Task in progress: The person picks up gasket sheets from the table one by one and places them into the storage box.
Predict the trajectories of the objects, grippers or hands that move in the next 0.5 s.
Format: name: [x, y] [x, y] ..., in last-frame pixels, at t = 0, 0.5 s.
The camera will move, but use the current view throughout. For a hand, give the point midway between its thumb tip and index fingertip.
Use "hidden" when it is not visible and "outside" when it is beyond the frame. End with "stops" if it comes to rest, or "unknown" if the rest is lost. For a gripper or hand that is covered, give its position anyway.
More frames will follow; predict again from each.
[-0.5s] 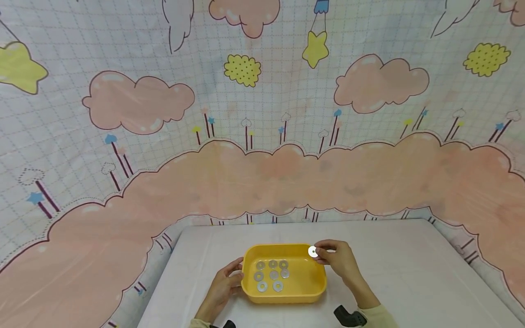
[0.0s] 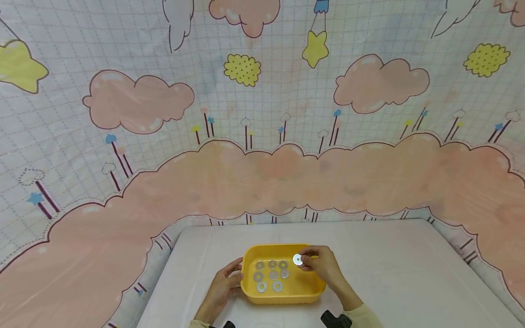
round silver metal washer: [298, 260] [290, 269]
right hand: [295, 257] [286, 265]

